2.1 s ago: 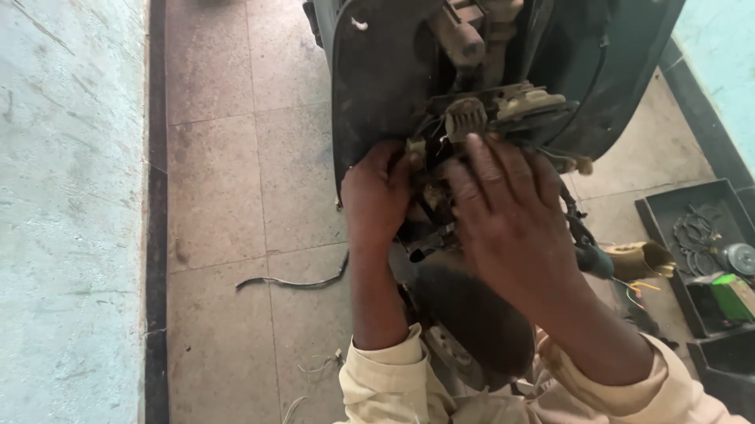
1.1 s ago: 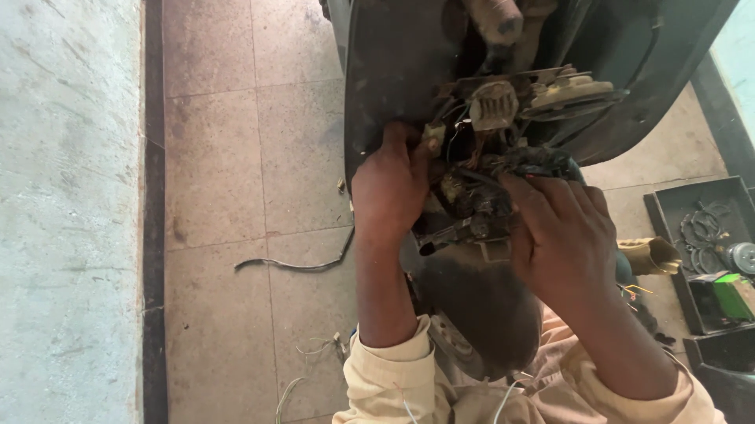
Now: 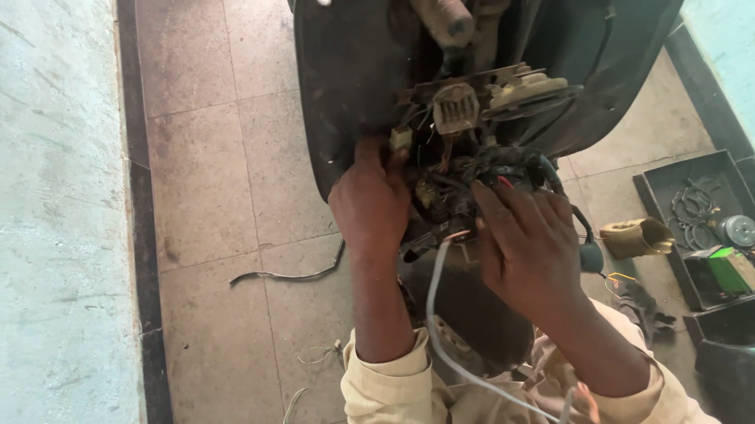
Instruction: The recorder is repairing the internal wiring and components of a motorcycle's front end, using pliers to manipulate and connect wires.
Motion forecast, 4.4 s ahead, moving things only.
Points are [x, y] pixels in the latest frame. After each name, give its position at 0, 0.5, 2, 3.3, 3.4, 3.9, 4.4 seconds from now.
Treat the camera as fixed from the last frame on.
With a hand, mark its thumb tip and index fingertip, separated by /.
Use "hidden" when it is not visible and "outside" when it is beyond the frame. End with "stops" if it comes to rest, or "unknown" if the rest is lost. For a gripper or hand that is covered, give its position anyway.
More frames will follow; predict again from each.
black wiring harness with red wire and rubber boot: [498, 168] [502, 165] [528, 175] [484, 165] [484, 163] [477, 160] [474, 165]
left hand: [396, 154]/[383, 147] [400, 156]/[383, 151] [498, 226]/[517, 195] [464, 183]/[462, 181] [459, 180]/[458, 180] [455, 172]/[448, 175] [474, 170]/[459, 163]
right hand: [485, 221]/[478, 184] [490, 232]/[497, 183] [547, 259]/[549, 202] [502, 170]/[506, 163] [504, 164]/[508, 159] [499, 164]/[507, 159] [480, 177]/[493, 154]

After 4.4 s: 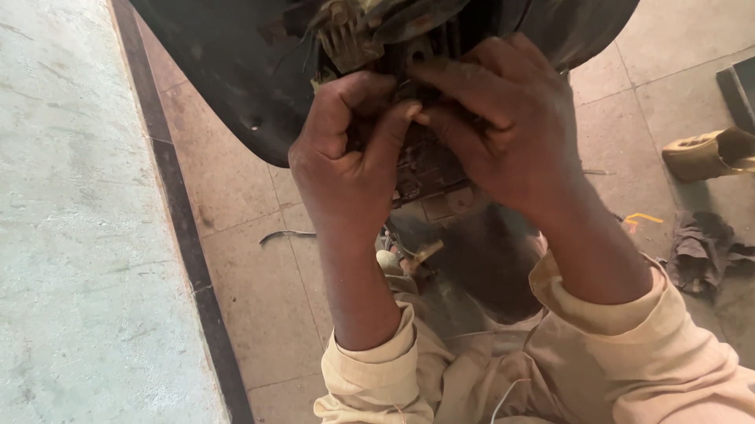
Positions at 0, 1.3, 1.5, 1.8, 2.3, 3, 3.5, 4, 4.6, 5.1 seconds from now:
black wiring harness with red wire and rubber boot: [409, 94] [448, 89] [445, 93] [450, 93] [462, 97] [493, 97] [490, 94] [489, 99] [484, 97] [489, 90]
left hand: [408, 101]/[383, 96] [430, 92]/[422, 88] [418, 96]/[410, 90] [415, 108]/[409, 99] [419, 113]/[410, 106] [414, 118]/[410, 108] [415, 115]/[410, 106] [417, 113]/[413, 108] [415, 109]/[409, 102] [414, 107]/[408, 103]
right hand: [423, 109]/[428, 76] [484, 76]/[472, 44] [461, 117]/[453, 78] [466, 90]/[471, 83] [496, 81]/[504, 78] [615, 128]/[620, 102] [625, 117]/[629, 79] [600, 160]/[606, 118] [594, 157]/[602, 102] [602, 120]/[618, 76]

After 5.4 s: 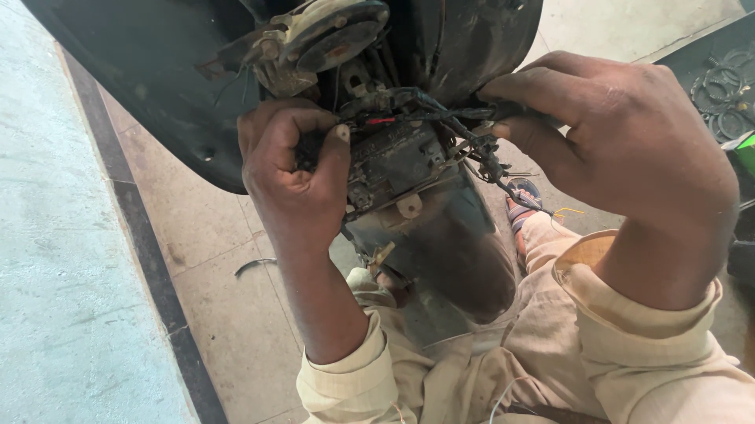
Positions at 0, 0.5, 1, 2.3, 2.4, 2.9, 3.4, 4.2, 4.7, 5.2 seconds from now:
pliers with pink handles: hidden hidden outside [578, 411] [601, 409] [435, 105] [390, 85] [371, 119] [397, 112] [413, 126]
black wiring harness with red wire and rubber boot: [400, 112] [399, 122] [408, 107] [409, 112] [409, 108] [401, 127] [386, 126] [383, 129] [394, 141] [402, 137]
left hand: [337, 136]/[329, 131] [340, 136]/[332, 130] [319, 133]/[316, 97] [361, 122]/[352, 104] [366, 118]/[354, 104] [347, 123]/[338, 116] [337, 130]/[332, 118] [332, 125]/[323, 118] [347, 129]/[342, 129] [356, 145]/[351, 151]
right hand: [497, 130]/[497, 92] [500, 173]/[486, 150] [638, 342]/[629, 330] outside outside [556, 137]/[544, 95] [507, 93]/[471, 49] [471, 155]/[436, 107] [482, 137]/[481, 130] [512, 175]/[492, 183]

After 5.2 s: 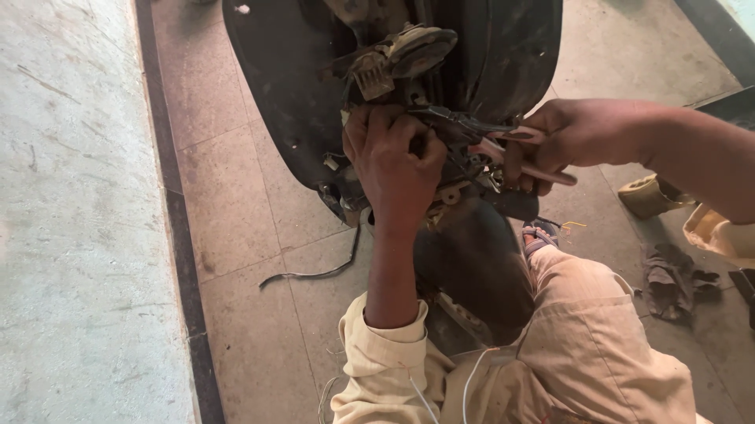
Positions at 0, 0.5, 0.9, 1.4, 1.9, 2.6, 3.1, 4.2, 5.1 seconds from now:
pliers with pink handles: [465, 126] [452, 127] [450, 117] [450, 127] [458, 116] [458, 116] [458, 117] [574, 123] [607, 360]
left hand: [424, 136]/[421, 140] [419, 128]/[417, 128] [413, 125]/[411, 123] [408, 113]/[417, 125] [458, 132]/[427, 109] [466, 136]/[429, 119] [426, 123]/[420, 122] [459, 139]/[422, 89] [396, 124]/[394, 111]
right hand: [529, 169]/[514, 179] [530, 177]/[502, 156] [510, 166]/[482, 126] [498, 148]/[492, 130] [519, 160]/[489, 126] [517, 164]/[505, 158] [518, 157]/[488, 116] [595, 209]/[563, 190] [751, 382]/[727, 358]

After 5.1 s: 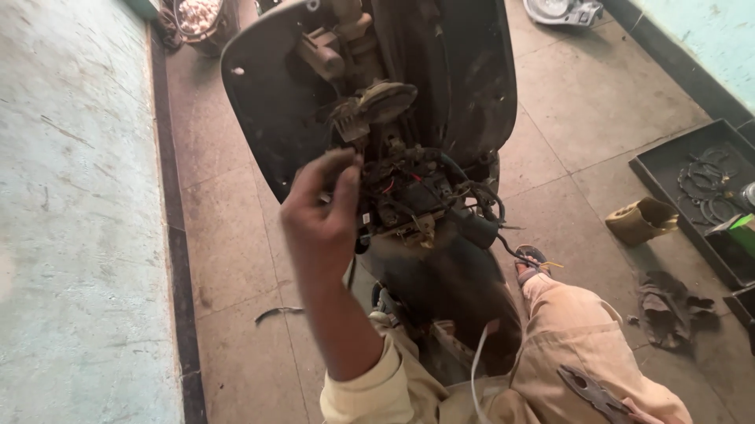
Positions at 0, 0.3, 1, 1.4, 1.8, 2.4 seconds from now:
pliers with pink handles: [596, 395] [585, 387] [577, 391] [569, 396] stops
thin grey wire with stripped ends: [474, 377] [462, 372] [469, 314] [394, 194] [434, 203] [463, 242]
left hand: [355, 171]/[354, 159] [378, 391]/[462, 348] [416, 266]/[434, 277] [231, 199]/[226, 178] [307, 159]/[307, 150] [379, 169]/[378, 156]
right hand: [738, 415]/[712, 390] [687, 413]/[657, 398] [454, 221]/[427, 219] [563, 117]/[541, 113] [515, 152]/[510, 150] [506, 138]/[502, 134]

